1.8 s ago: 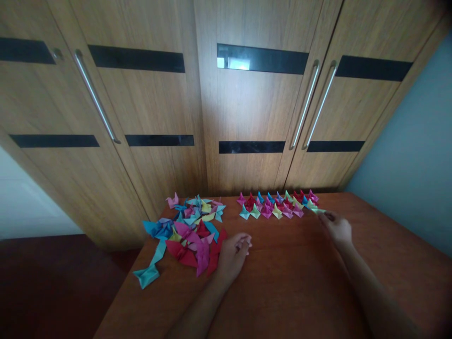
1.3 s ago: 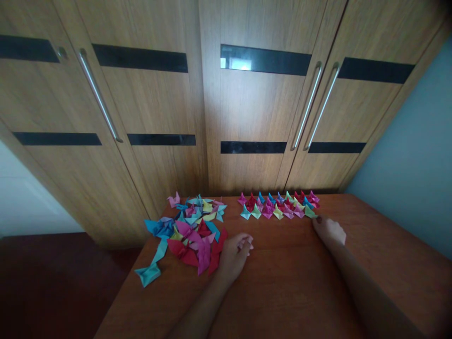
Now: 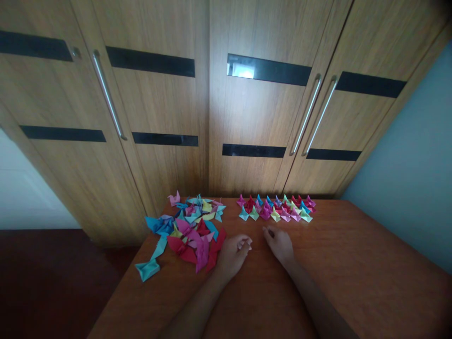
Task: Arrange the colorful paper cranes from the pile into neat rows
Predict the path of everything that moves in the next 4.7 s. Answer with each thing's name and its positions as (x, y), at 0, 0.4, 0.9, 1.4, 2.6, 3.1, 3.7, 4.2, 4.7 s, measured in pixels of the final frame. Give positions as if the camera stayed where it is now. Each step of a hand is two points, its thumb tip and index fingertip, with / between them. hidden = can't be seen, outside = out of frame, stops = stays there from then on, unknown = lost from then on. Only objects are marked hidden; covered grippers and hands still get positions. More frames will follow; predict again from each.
light blue paper crane: (219, 214) (219, 214) (219, 214) (221, 213) (252, 242) (254, 240) (321, 214) (314, 215) (314, 216)
left hand: (250, 241)/(253, 244) (238, 230)/(241, 227) (221, 204)/(225, 205) (224, 206)/(225, 210) (249, 242)/(250, 240) (248, 241)/(250, 240) (249, 239)/(252, 244) stops
right hand: (264, 228)/(267, 240) (265, 228)/(269, 240) (268, 227)/(270, 238) (268, 226)/(270, 237) (257, 243)/(255, 242) (263, 240)/(261, 242) (327, 220)/(328, 221) (318, 221)/(321, 222) (317, 222)/(320, 224)

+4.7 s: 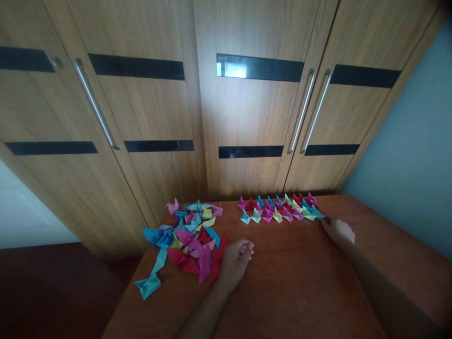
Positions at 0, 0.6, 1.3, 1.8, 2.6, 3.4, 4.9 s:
yellow paper crane: (207, 213) (207, 213) hidden hidden (252, 229) (255, 244) (330, 215)
left hand: (253, 246)/(255, 249) (253, 248)/(256, 250) (214, 215)/(217, 212) (213, 212)/(211, 215) (240, 236)/(246, 234) (244, 244)/(244, 235) (254, 251)/(257, 255)
right hand: (321, 220)/(323, 221) (321, 222)/(318, 226) (274, 226)/(276, 236) (276, 224)/(277, 235) (275, 229)/(271, 234) (262, 245)/(262, 248) (333, 219)/(338, 222)

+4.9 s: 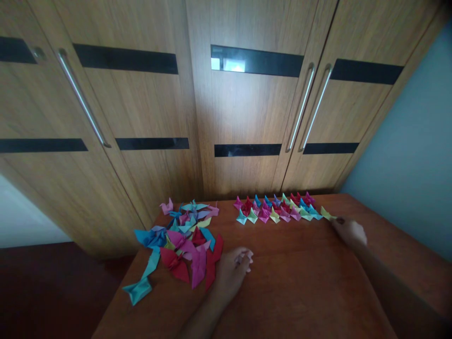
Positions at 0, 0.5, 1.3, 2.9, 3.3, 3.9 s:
red paper crane: (197, 237) (197, 237) (197, 237) (197, 237) (199, 238) (201, 228)
left hand: (249, 254)/(253, 257) (248, 255)/(253, 259) (250, 255)/(254, 261) (192, 230)/(198, 233) (196, 232)/(198, 238) (192, 227)/(197, 231)
right hand: (331, 219)/(335, 222) (325, 217)/(330, 217) (325, 226)/(321, 228) (270, 234)/(268, 241) stops

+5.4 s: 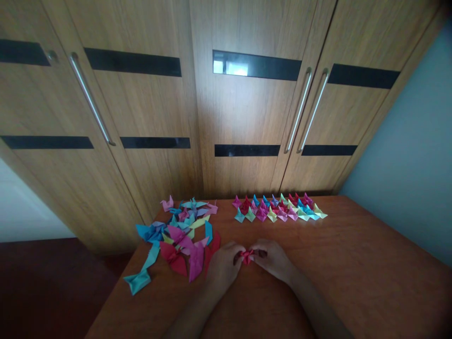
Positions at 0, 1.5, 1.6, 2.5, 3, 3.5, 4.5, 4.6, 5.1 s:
red paper crane: (247, 255) (323, 220) (330, 222) (324, 221) stops
pink paper crane: (184, 215) (184, 215) (184, 215) (184, 215) (184, 215) (184, 215) (185, 215) (185, 215) (190, 203)
right hand: (251, 257)/(249, 257) (328, 228)/(329, 228) (335, 229)/(337, 230) (328, 226)/(331, 225) (327, 226)/(332, 225) (270, 233)/(272, 239) (260, 232)/(262, 240) stops

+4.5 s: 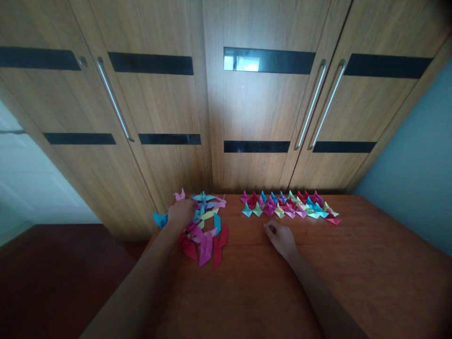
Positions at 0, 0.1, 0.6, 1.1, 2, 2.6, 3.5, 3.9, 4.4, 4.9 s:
pink paper crane: (195, 206) (195, 206) (200, 195) (257, 242) (254, 244) (253, 246) (326, 213) (327, 219) stops
right hand: (266, 226)/(268, 233) (266, 225)/(268, 233) (267, 225)/(268, 233) (268, 225)/(269, 234) (263, 242)/(262, 244) (260, 246)/(258, 246) (329, 217)/(330, 219) (330, 224)/(334, 226) (327, 224)/(332, 225) (325, 225)/(329, 224)

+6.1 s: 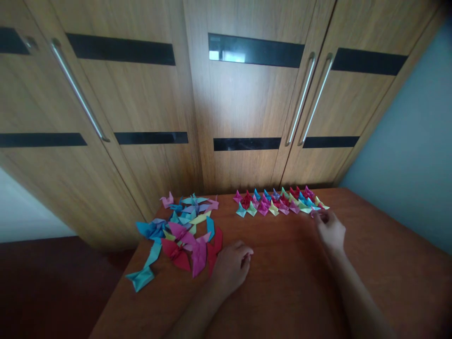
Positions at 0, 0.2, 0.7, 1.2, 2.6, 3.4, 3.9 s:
pale turquoise paper crane: (184, 219) (184, 219) hidden hidden (253, 245) (251, 249) (251, 245)
left hand: (246, 256)/(254, 257) (245, 256)/(253, 257) (193, 219)/(194, 215) unknown
right hand: (312, 213)/(314, 214) (283, 219)/(281, 221) (268, 229)/(267, 234) (268, 230)/(267, 235) (265, 243)/(259, 243) (256, 249)/(254, 250) (259, 243)/(257, 246)

